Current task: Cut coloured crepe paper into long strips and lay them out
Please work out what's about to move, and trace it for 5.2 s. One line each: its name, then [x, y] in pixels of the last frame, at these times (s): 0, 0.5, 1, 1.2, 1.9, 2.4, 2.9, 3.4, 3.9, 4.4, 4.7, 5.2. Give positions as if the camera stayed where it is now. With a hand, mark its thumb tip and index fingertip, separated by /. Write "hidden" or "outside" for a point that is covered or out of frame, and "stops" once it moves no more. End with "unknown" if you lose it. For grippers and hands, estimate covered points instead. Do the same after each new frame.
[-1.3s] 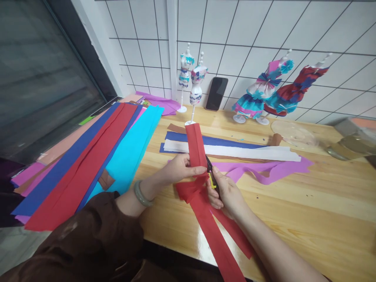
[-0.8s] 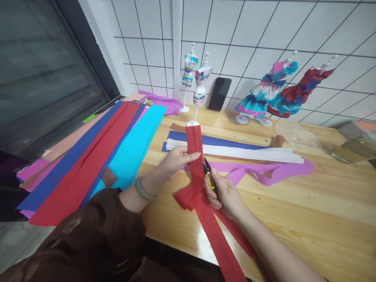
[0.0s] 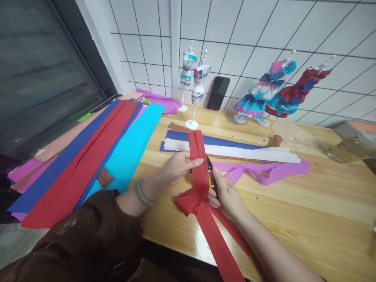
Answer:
red crepe paper strip: [199, 194] [200, 194] [200, 194] [200, 195] [201, 195] [199, 197] [197, 198] [198, 200] [197, 200] [196, 200] [196, 201] [193, 199]
black and yellow thread snips: [211, 175] [213, 175] [213, 176] [214, 176] [214, 175] [211, 176] [209, 176] [210, 177] [210, 177] [209, 177] [207, 179] [218, 170]
left hand: [204, 161]/[208, 161] [206, 163]/[209, 162] [206, 164]/[210, 162] [207, 166]/[211, 164] [209, 168]/[212, 167] [206, 162]/[208, 159] [202, 157]/[204, 160] [203, 157]/[206, 163] [203, 157]/[205, 163] [196, 151]/[192, 147] [196, 150]/[195, 149] [191, 146]/[190, 145]
right hand: [212, 168]/[214, 193] [214, 168]/[213, 192] [213, 168]/[214, 191] [215, 167]/[214, 190] [215, 168]/[213, 191] [212, 168]/[210, 188] [211, 168]/[209, 191] [212, 168]/[211, 194] [211, 169]/[211, 193] [211, 169]/[210, 194] [209, 170]/[208, 194] [221, 163]/[209, 174]

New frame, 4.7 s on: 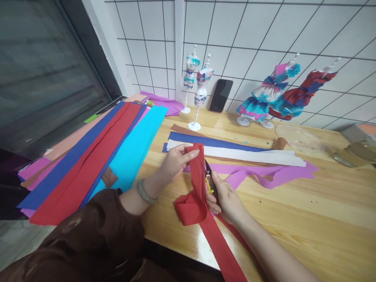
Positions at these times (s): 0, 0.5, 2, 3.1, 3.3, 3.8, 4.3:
red crepe paper strip: [198, 202] [195, 201] [196, 202] [200, 193] [198, 189] [197, 193] [198, 198]
black and yellow thread snips: [210, 180] [220, 172] [227, 169] [218, 174] stops
left hand: [199, 152]/[198, 151] [194, 148]/[193, 147] [212, 166]/[209, 167] [194, 144]/[192, 144] [192, 141]/[190, 141] [193, 142]/[189, 142] [205, 161]/[202, 157]
right hand: [212, 172]/[210, 195] [224, 165]/[211, 176] [210, 173]/[211, 177] [225, 164]/[211, 181] [219, 166]/[212, 185] [217, 169]/[213, 188] [219, 167]/[209, 183]

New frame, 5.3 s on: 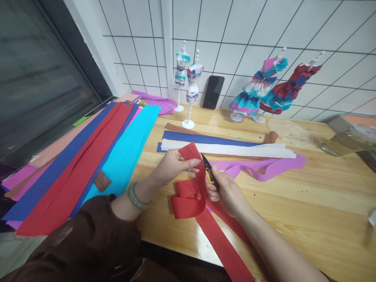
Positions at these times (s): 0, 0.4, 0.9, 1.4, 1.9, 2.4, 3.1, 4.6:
left hand: [200, 163]/[200, 160] [202, 165]/[202, 163] [204, 167]/[203, 164] [204, 167]/[204, 165] [205, 168]/[204, 167] [205, 171]/[204, 171] [202, 161]/[203, 166] [201, 163]/[203, 171]

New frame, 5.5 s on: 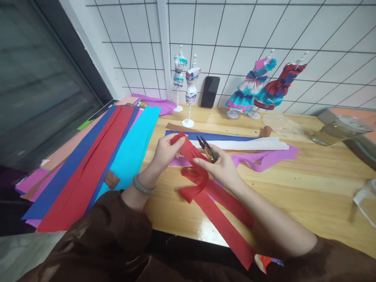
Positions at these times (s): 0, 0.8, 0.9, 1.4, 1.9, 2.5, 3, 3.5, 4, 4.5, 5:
red crepe paper strip: [200, 182] [188, 188] [191, 192] [188, 186] [186, 197] [202, 189] [262, 170] [277, 196] [273, 203] [213, 154] [220, 152]
black and yellow thread snips: [207, 150] [203, 169] [215, 168] [313, 181] [314, 192] stops
purple crepe paper strip: [250, 159] [250, 159] [250, 159] [250, 159] [250, 159] [250, 159] [250, 159] [250, 159] [250, 159] [193, 151] [193, 148]
left hand: [186, 138]/[187, 139] [149, 124]/[149, 122] [146, 124]/[146, 123] [150, 124]/[148, 122] [152, 121]/[150, 118] [148, 124]/[147, 122] [184, 141]/[182, 135] [244, 239]/[256, 197] [230, 225]/[232, 210] [169, 151]/[170, 146] [171, 151]/[182, 144]
right hand: [195, 158]/[197, 146] [193, 182]/[195, 174] [204, 178]/[206, 172] [314, 188]/[312, 188] [187, 158]/[188, 141] [216, 223]/[207, 212] [326, 191]/[331, 202] [307, 161]/[299, 154] [285, 159]/[280, 157] [263, 151]/[268, 153] [263, 152]/[262, 143]

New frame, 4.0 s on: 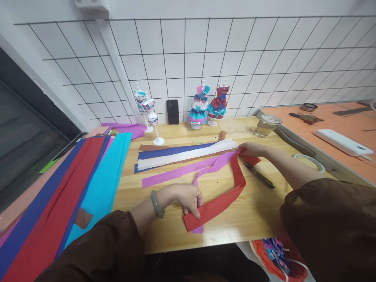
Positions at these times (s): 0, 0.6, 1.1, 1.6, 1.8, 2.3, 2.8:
red crepe paper strip: [233, 194] [180, 166] [186, 162] [183, 153] stops
purple crepe paper strip: [201, 166] [166, 167] [165, 163] [130, 158] stops
left hand: [198, 225]/[202, 211] [143, 173]/[143, 167] [144, 172]/[154, 163] [149, 163]/[158, 151] [167, 172]/[165, 157] [167, 170]/[165, 157] [160, 181]/[160, 169]
right hand: [240, 155]/[237, 154] [221, 152]/[226, 153] [222, 153]/[221, 146] [217, 151]/[212, 138] [200, 164]/[196, 151] [209, 160]/[209, 151] [197, 207]/[191, 193]

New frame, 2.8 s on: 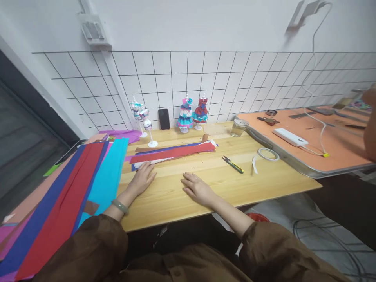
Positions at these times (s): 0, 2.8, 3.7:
white tape roll: [268, 154] hidden [251, 171]
left hand: [156, 174]/[156, 165] [93, 193]/[94, 180] unknown

